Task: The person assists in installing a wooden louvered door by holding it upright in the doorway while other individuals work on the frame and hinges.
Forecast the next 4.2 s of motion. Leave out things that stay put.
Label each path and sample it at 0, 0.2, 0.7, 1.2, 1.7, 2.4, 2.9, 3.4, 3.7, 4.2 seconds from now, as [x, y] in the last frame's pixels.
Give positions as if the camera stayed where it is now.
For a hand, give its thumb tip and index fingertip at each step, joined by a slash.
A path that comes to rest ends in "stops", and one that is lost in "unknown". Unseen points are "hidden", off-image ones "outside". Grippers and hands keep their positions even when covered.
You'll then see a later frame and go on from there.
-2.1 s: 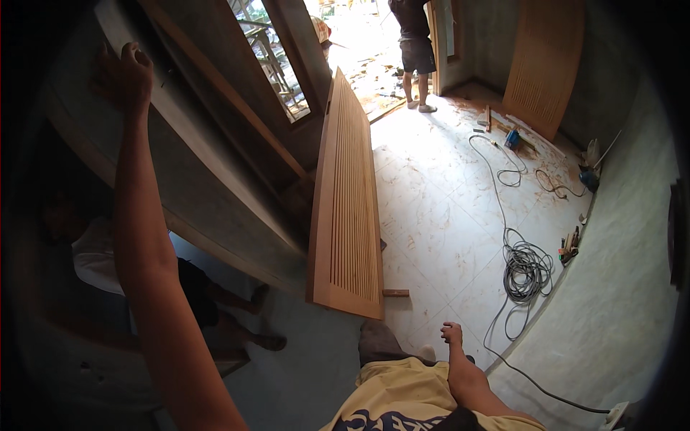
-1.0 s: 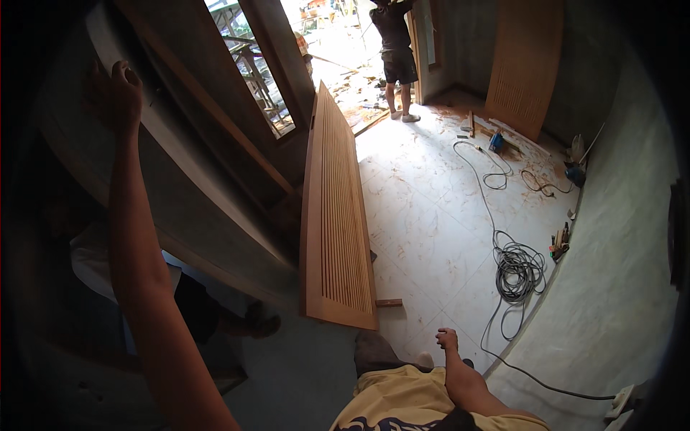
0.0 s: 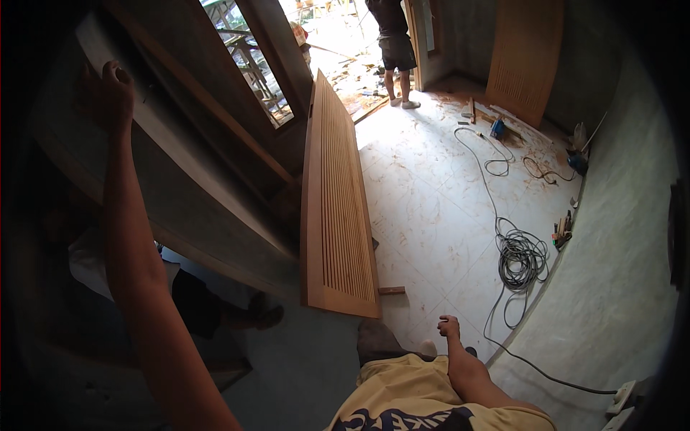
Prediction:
left hand: [114, 69]/[110, 63] [115, 66]/[112, 59] [116, 65]/[111, 59] [117, 66]/[112, 59] [114, 67]/[110, 61] [116, 65]/[112, 58] [117, 59]/[111, 55] [111, 58]/[84, 65] [116, 57]/[100, 56] [114, 57]/[87, 64]

